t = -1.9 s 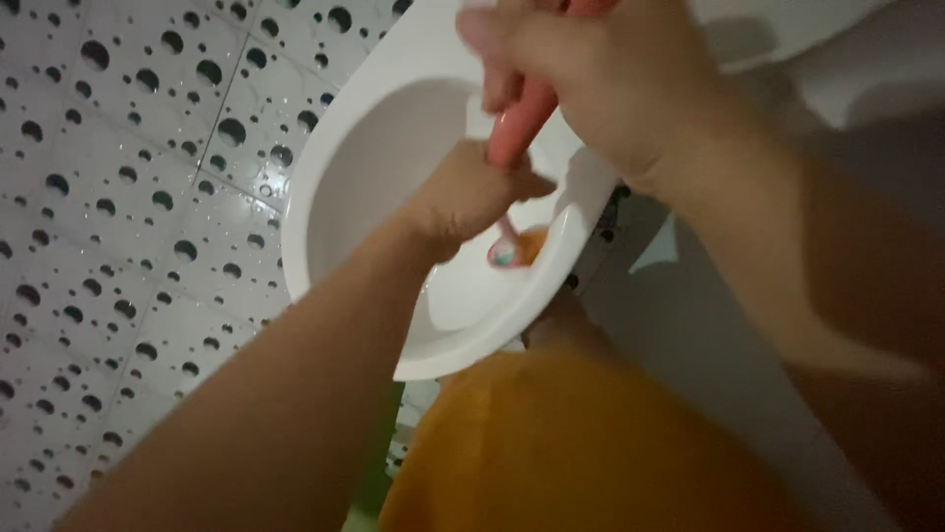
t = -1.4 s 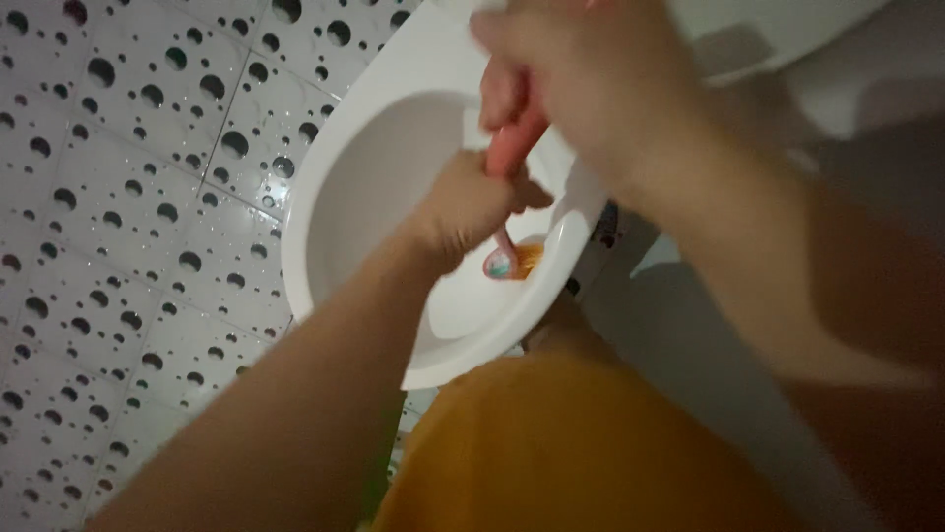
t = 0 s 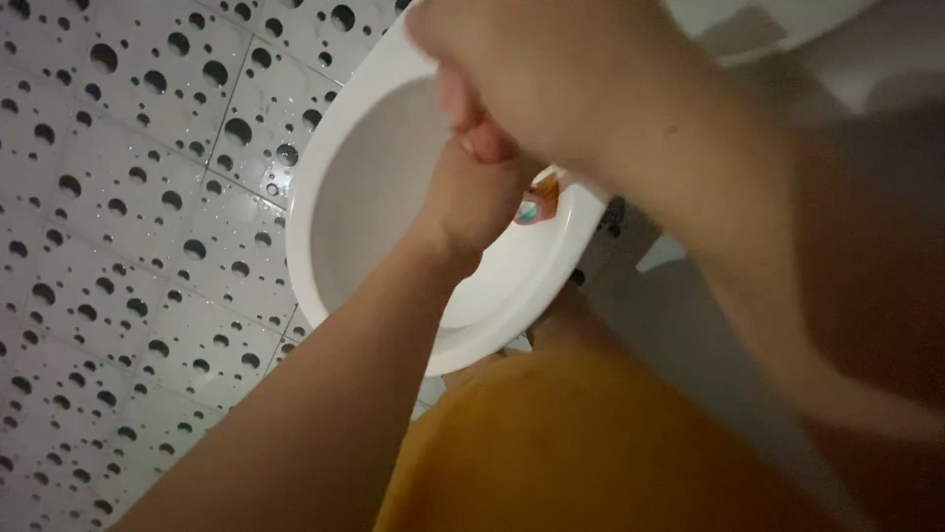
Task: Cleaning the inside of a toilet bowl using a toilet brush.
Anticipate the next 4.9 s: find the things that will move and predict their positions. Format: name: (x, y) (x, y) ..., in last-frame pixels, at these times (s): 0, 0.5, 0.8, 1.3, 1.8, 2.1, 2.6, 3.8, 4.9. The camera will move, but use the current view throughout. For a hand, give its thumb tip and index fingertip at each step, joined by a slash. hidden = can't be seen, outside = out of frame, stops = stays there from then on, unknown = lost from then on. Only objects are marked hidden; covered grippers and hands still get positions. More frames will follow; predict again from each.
pink toilet brush with orange bristles: (498, 148) (510, 144) (511, 118) (567, 92) (517, 99) (534, 61) (513, 162) (475, 191) (515, 72)
left hand: (552, 149)/(554, 133) (557, 144)/(541, 130) (565, 114)/(557, 105) (553, 127)/(556, 102) (539, 131)/(513, 101) (559, 164)/(548, 115) (565, 174)/(561, 174) (527, 220)/(530, 173) (552, 180)/(539, 134)
right hand: (425, 35)/(465, 110) (456, 45)/(487, 107) (442, 34)/(473, 109) (464, 86)/(502, 151) (432, 119)/(479, 149) (434, 71)/(479, 118) (465, 32)/(499, 123) (457, 89)/(470, 146) (450, 58)/(518, 120)

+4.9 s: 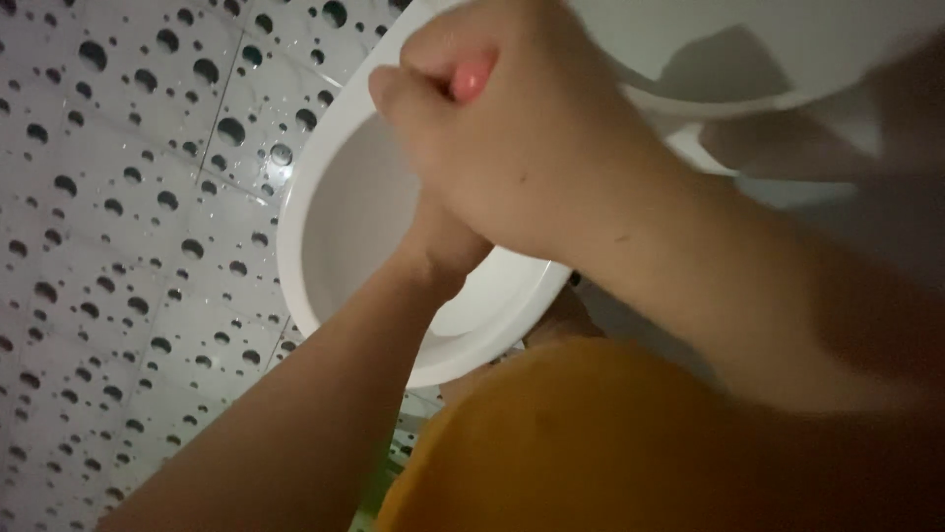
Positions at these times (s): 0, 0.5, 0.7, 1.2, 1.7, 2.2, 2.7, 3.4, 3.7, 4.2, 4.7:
pink toilet brush with orange bristles: (470, 83) (471, 116) (447, 175) (461, 89) (512, 172) (402, 97) (475, 247) (491, 204) (481, 208) (504, 166) (512, 183)
left hand: (525, 186)/(512, 138) (530, 190)/(510, 127) (521, 214)/(501, 148) (519, 128)/(489, 72) (524, 129)/(503, 127) (483, 79)/(456, 54) (534, 238)/(522, 206) (531, 198)/(514, 193) (541, 214)/(551, 189) (549, 154)/(537, 167) (555, 163)/(543, 155)
right hand: (384, 82)/(462, 139) (395, 117)/(445, 153) (400, 158)/(426, 180) (368, 100)/(423, 133) (331, 74)/(378, 118) (365, 57)/(397, 98) (409, 155)/(462, 247) (454, 113)/(474, 191) (419, 97)/(463, 187) (467, 65)/(500, 166) (483, 109)/(502, 172)

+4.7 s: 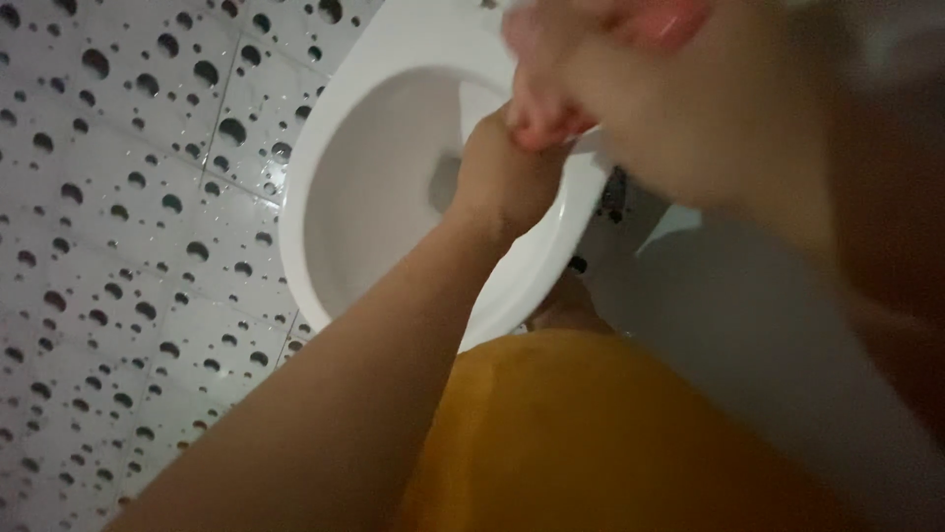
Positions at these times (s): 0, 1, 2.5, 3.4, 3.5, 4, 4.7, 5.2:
pink toilet brush with orange bristles: (534, 136) (491, 99) (502, 165) (498, 180) (467, 192) (487, 125) (508, 159) (471, 212)
left hand: (573, 127)/(559, 124) (505, 88)/(496, 89) (559, 168)/(552, 152) (521, 205)/(510, 196) (477, 220)/(470, 214) (533, 119)/(528, 122) (536, 192)/(536, 174) (492, 239)/(497, 226)
right hand: (522, 17)/(538, 92) (447, 28)/(466, 79) (486, 62)/(506, 132) (530, 56)/(532, 100) (531, 85)/(524, 117) outside/(487, 72) (508, 48)/(518, 116) (491, 130)/(499, 180)

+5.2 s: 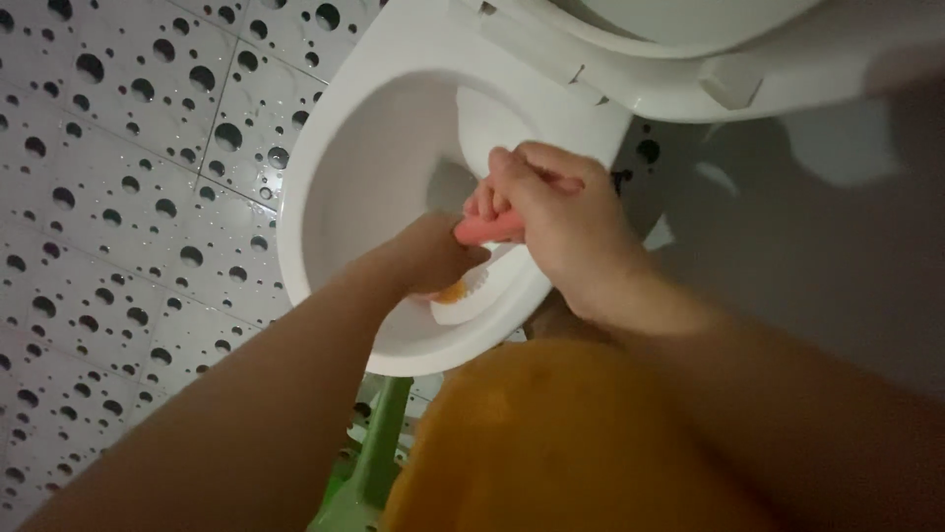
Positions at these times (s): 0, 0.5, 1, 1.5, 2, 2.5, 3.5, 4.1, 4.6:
pink toilet brush with orange bristles: (470, 232) (509, 206) (501, 161) (484, 231) (506, 43) (536, 128) (508, 83) (509, 240) (475, 131)
left hand: (486, 256)/(491, 242) (535, 210)/(527, 195) (536, 165)/(518, 177) (502, 243)/(496, 223) (532, 29)/(530, 39) (567, 146)/(551, 134) (544, 157)/(534, 116) (519, 172)/(527, 162) (509, 170)/(527, 162)
right hand: (500, 157)/(505, 208) (490, 145)/(510, 198) (498, 75)/(499, 139) (497, 130)/(496, 186) (553, 52)/(548, 103) (532, 61)/(522, 114) (417, 99)/(485, 135) (456, 287)/(524, 276) (434, 203)/(430, 181)

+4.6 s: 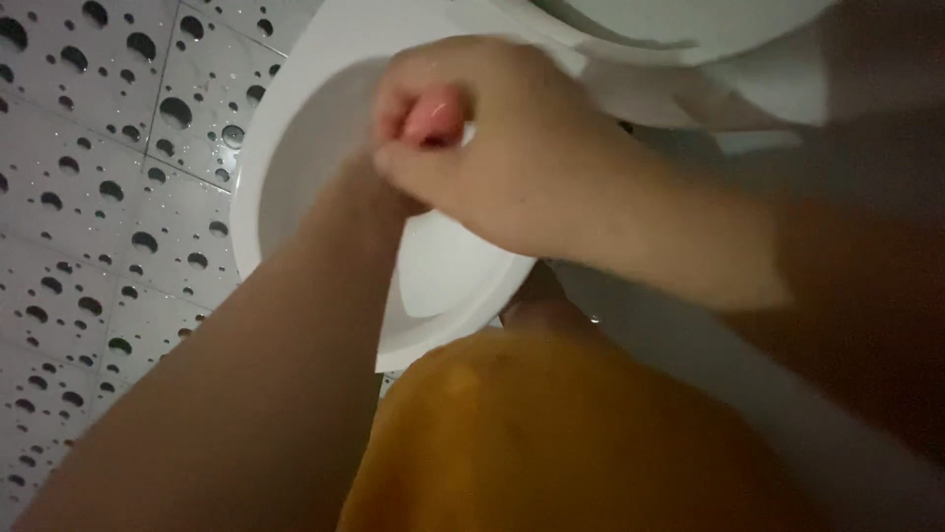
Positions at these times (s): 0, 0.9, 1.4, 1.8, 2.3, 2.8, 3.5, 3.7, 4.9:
pink toilet brush with orange bristles: (434, 121) (436, 162) (454, 182) (461, 218) (477, 277) (503, 262) (517, 231) (557, 253) (480, 218)
left hand: (478, 158)/(497, 148) (447, 147)/(469, 141) (454, 144)/(473, 143) (471, 157)/(491, 148) (491, 164)/(522, 175) (520, 185)/(548, 199) (503, 159)/(531, 165) (524, 154)/(579, 178) (466, 194)/(473, 200)
right hand: (388, 202)/(383, 179) (419, 240)/(411, 216) (426, 231)/(410, 201) (435, 272)/(445, 253) (459, 311)/(455, 282) (437, 394)/(460, 388) (555, 174)/(545, 202) (538, 218)/(533, 258) (555, 71)/(559, 160)

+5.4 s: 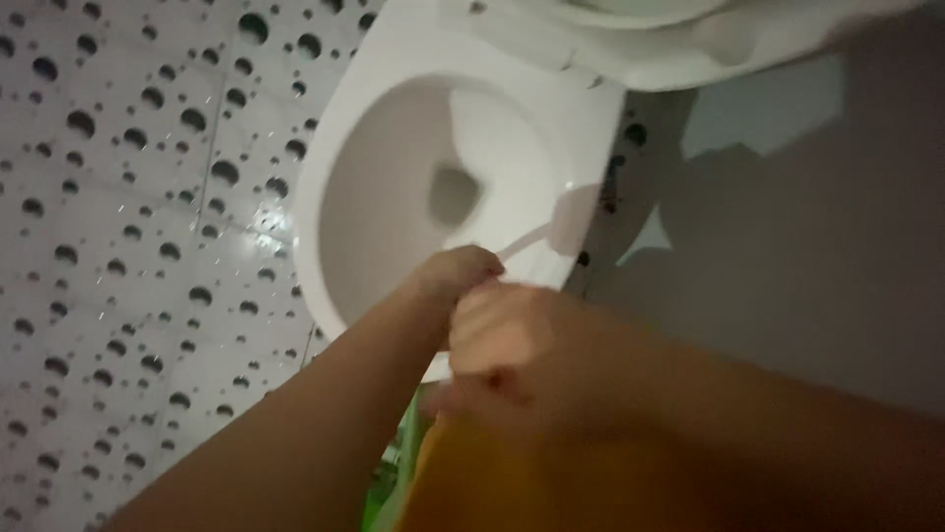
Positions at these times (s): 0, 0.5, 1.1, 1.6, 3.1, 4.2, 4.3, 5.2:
pink toilet brush with orange bristles: (495, 377) (399, 232) (386, 158) (437, 131) (427, 174) (499, 90) (526, 112) (393, 165)
left hand: (496, 244)/(493, 253) (455, 163)/(453, 154) (399, 130)/(427, 119) (432, 109)/(450, 91) (408, 161)/(424, 149) (484, 101)/(492, 102) (525, 123)/(533, 123) (391, 128)/(417, 107)
right hand: (432, 398)/(488, 388) (352, 105)/(372, 158) (287, 185)/(349, 215) (417, 64)/(439, 69) (367, 64)/(396, 120) (497, 7)/(514, 33) (564, 3)/(560, 64) (305, 96)/(393, 158)

